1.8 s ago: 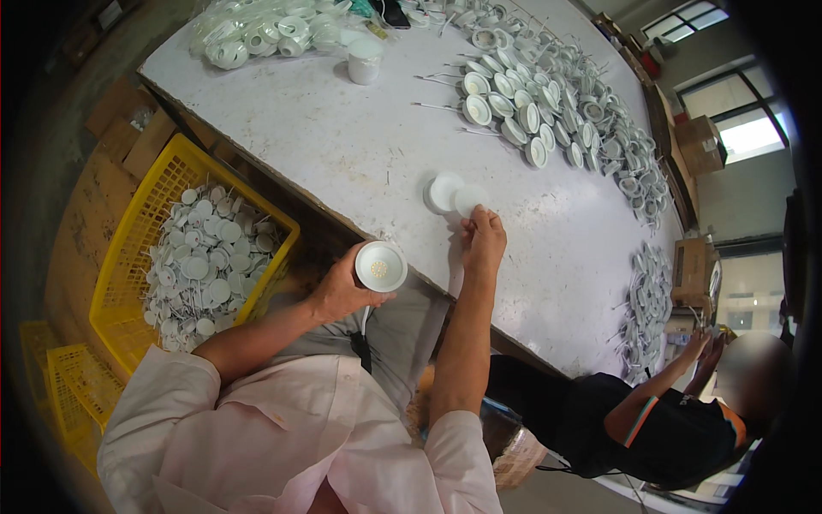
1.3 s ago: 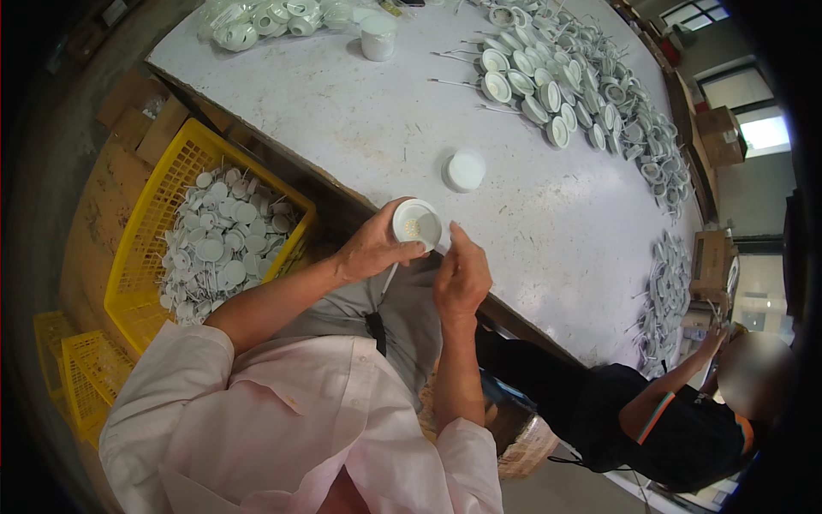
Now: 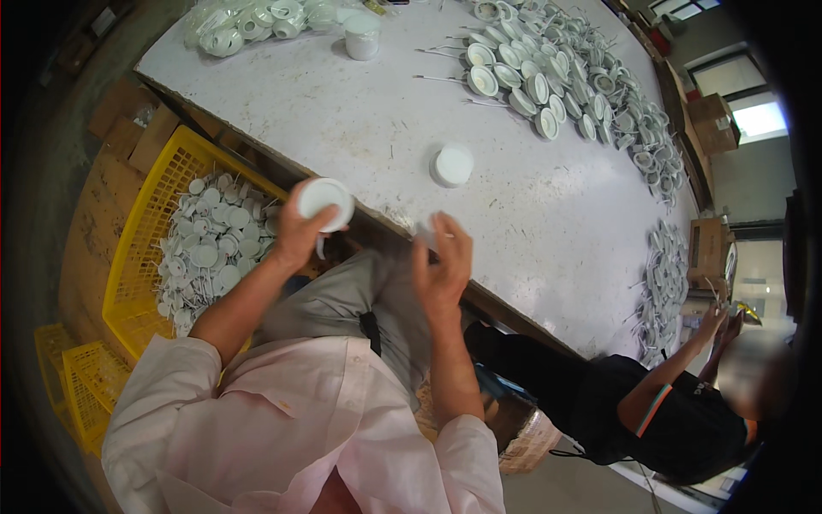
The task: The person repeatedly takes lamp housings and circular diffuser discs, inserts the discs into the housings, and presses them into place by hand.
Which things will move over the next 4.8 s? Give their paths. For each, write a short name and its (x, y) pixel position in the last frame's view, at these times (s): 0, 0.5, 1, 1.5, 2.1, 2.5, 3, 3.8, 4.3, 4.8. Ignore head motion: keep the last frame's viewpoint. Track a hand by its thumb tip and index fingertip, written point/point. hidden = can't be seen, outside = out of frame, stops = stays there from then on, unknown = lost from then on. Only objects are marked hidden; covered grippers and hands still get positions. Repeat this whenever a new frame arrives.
white lamp housing with wire: (325, 204) (206, 241) hidden hidden hidden hidden hidden hidden hidden hidden
white diffuser disc: (325, 204) (206, 241) hidden hidden hidden hidden hidden hidden hidden hidden
white lamp housing with wire: hidden (583, 219) (573, 193) (507, 216) (395, 219) (376, 235) (385, 224) (408, 227) (400, 230) (273, 210)
white diffuser disc: (453, 163) (453, 163) (453, 163) (453, 163) (453, 163) (457, 166) (476, 177) (408, 227) (402, 230) (279, 212)
left hand: (331, 209)/(327, 187) (206, 244)/(201, 234) (194, 263)/(185, 251) (376, 275)/(383, 253) (412, 255)/(402, 195) (395, 269)/(387, 212) (398, 259)/(393, 207) (414, 244)/(411, 201) (398, 234)/(401, 204) (279, 211)/(280, 199)
right hand: (421, 240)/(437, 217) (475, 182)/(492, 178) (548, 207)/(552, 217) (509, 263)/(506, 269) (459, 230)/(469, 227) (468, 165)/(480, 168) (484, 188)/(478, 189) (427, 228)/(429, 221) (412, 229)/(422, 234) (447, 222)/(449, 219)

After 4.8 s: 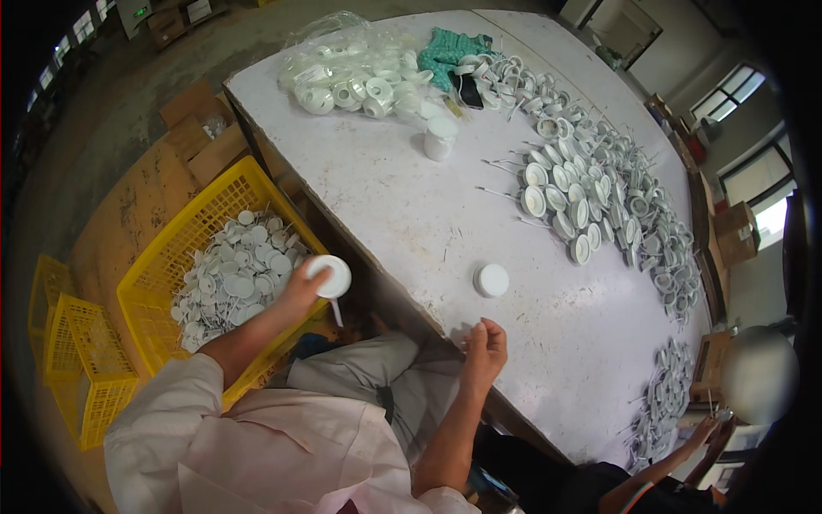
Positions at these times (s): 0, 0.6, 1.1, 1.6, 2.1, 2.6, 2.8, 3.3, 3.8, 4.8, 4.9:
white lamp housing with wire: hidden (586, 348) (564, 318) (550, 316) (455, 323) (422, 331) (421, 330) (437, 322) (445, 327) (434, 326) (427, 317)
white diffuser disc: (493, 279) (493, 279) (493, 279) (493, 279) (493, 279) (497, 279) (506, 285) (503, 314) (443, 324) (433, 323) (425, 314)
left hand: (329, 275)/(332, 264) (236, 297)/(236, 285) (320, 303)/(324, 297) (410, 352)/(425, 333) (436, 349)/(460, 298) (411, 358)/(428, 308) (411, 358)/(427, 308) (431, 346)/(444, 301) (445, 332)/(452, 304) (432, 323)/(442, 302) (422, 317)/(430, 292)
right hand: (479, 326)/(480, 324) (512, 335)/(511, 333) (551, 323)/(571, 341) (531, 318)/(576, 324) (446, 348)/(494, 313) (499, 283)/(514, 285) (511, 286)/(515, 292) (503, 327)/(501, 317) (437, 353)/(449, 328) (429, 352)/(438, 326) (434, 350)/(445, 324)

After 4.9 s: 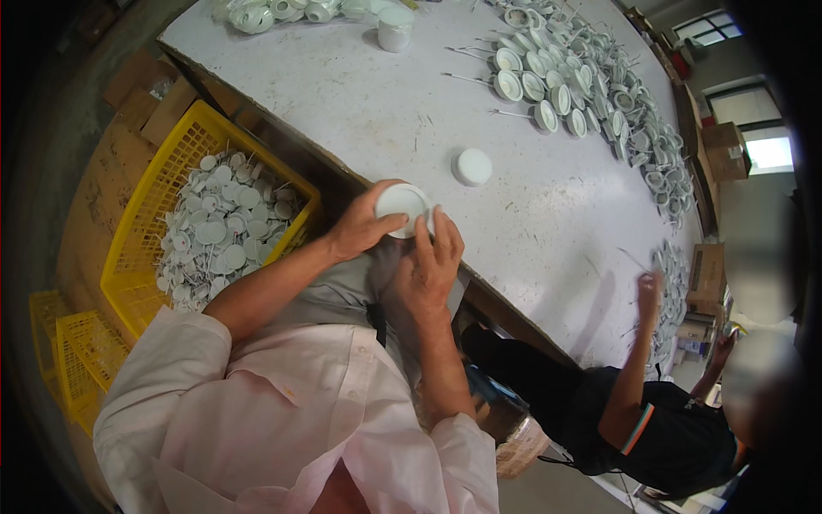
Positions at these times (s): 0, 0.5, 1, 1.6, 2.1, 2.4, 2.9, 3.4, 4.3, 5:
white lamp housing with wire: (402, 211) (229, 216) hidden hidden hidden hidden hidden hidden hidden hidden
white diffuser disc: (402, 211) (229, 216) hidden hidden hidden hidden hidden hidden hidden hidden
white lamp housing with wire: hidden (564, 195) (573, 198) (426, 238) (384, 239) (391, 241) (419, 217) (422, 218) (401, 221) (237, 217)
white diffuser disc: (474, 166) (474, 166) (474, 166) (474, 166) (478, 167) (500, 179) (487, 206) (422, 218) (401, 222) (237, 217)
left hand: (400, 215)/(405, 187) (229, 215)/(227, 203) (217, 242)/(215, 228) (404, 265)/(433, 215) (377, 272)/(388, 212) (383, 273)/(395, 214) (410, 257)/(424, 198) (427, 232)/(428, 196) (399, 217)/(406, 198) (236, 215)/(234, 207)
right hand: (419, 251)/(426, 218) (546, 233)/(568, 238) (557, 194)/(584, 208) (420, 269)/(455, 216) (485, 169)/(499, 172) (507, 181)/(504, 188) (491, 221)/(485, 209) (431, 254)/(432, 225) (410, 254)/(409, 231) (534, 208)/(567, 214)

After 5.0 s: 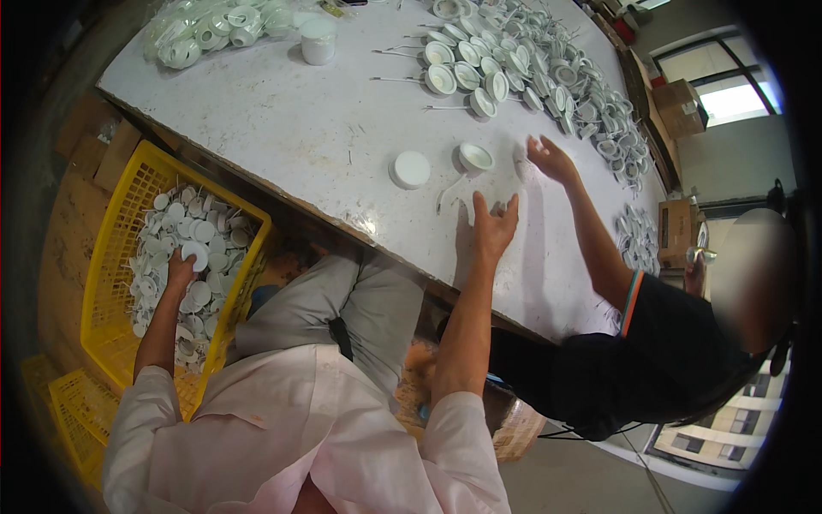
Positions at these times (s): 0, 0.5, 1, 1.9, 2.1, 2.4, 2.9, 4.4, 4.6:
white lamp housing with wire: (474, 158) (471, 157) (412, 218) (338, 257) (343, 250) (351, 234) (354, 228) (345, 230) (280, 224)
white diffuser disc: (411, 168) (411, 168) (411, 168) (431, 171) (442, 185) (434, 195) (411, 215) (345, 230) (280, 224)
left hand: (192, 254)/(189, 246) (184, 281)/(181, 275) (376, 265)/(376, 205) (342, 293)/(339, 233) (347, 287)/(346, 226) (355, 269)/(355, 211) (360, 261)/(360, 210) (343, 224)/(349, 206) (276, 235)/(277, 202)
right hand: (479, 197)/(515, 197) (456, 164)/(495, 159) (396, 241)/(448, 211) (441, 169)/(444, 173) (450, 185)/(444, 185) (441, 206)/(435, 196) (419, 221)/(413, 219) (353, 263)/(350, 248) (414, 237)/(424, 219)

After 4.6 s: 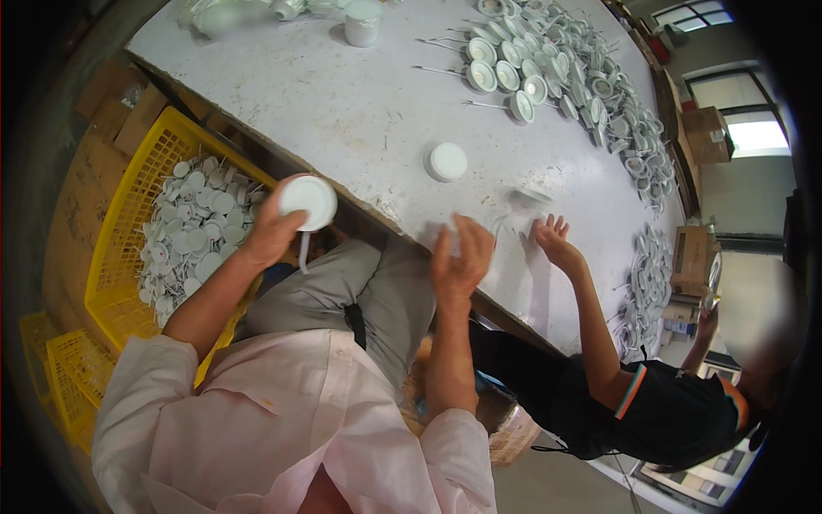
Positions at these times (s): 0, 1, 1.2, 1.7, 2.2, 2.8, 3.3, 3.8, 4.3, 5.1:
white lamp housing with wire: (530, 198) (511, 180) (483, 203) (345, 196) (338, 222) (352, 227) (386, 246) (391, 249) (391, 245) (397, 250)
white diffuser disc: (448, 161) (448, 161) (448, 161) (448, 161) (421, 157) (477, 180) (470, 237) (452, 252) (439, 260) (395, 248)
left hand: (303, 213)/(307, 180) (291, 246)/(296, 234) (393, 261)/(398, 227) (355, 223)/(349, 185) (346, 251)/(339, 208) (357, 258)/(352, 209) (381, 275)/(384, 222) (384, 276)/(389, 219) (384, 274)/(390, 218) (392, 257)/(398, 222)
right hand: (444, 232)/(457, 215) (502, 209)/(489, 218) (463, 254)/(455, 254) (424, 225)/(451, 194) (421, 179)/(424, 144) (457, 189)/(483, 169) (469, 244)/(483, 227) (457, 260)/(456, 241) (444, 260)/(437, 247) (398, 250)/(407, 237)

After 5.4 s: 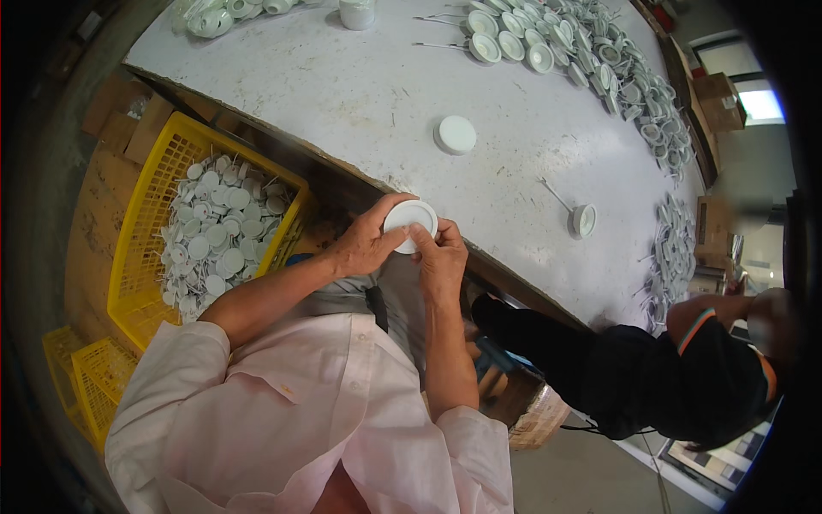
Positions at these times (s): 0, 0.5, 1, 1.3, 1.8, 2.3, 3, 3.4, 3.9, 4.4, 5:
white lamp housing with wire: (410, 226) (290, 195) hidden hidden hidden hidden hidden hidden hidden hidden hidden
white diffuser disc: (410, 226) (290, 195) hidden hidden hidden hidden hidden hidden hidden hidden hidden
white lamp housing with wire: (583, 220) (587, 221) (576, 219) (480, 205) (368, 198) (376, 182) (422, 157) (425, 171) (425, 176) (379, 181) (207, 236)
white diffuser disc: (457, 134) (457, 134) (457, 134) (457, 134) (457, 134) (462, 135) (457, 177) (418, 180) (416, 184) (370, 187) (207, 236)
left hand: (407, 231)/(412, 200) (295, 195)/(291, 178) (199, 241)/(191, 228) (348, 239)/(357, 199) (373, 239)/(379, 189) (373, 223)/(378, 172) (415, 207)/(419, 147) (420, 196)/(421, 156) (414, 192)/(418, 160) (369, 176)/(370, 165) (204, 236)/(195, 228)
right hand: (415, 224)/(422, 222) (555, 220)/(582, 221) (562, 218)/(595, 221) (458, 229)/(510, 191) (442, 173)/(469, 152) (477, 140)/(483, 143) (465, 180)/(458, 177) (428, 184)/(432, 179) (425, 184)/(436, 189) (416, 187)/(423, 184) (566, 164)/(592, 181)

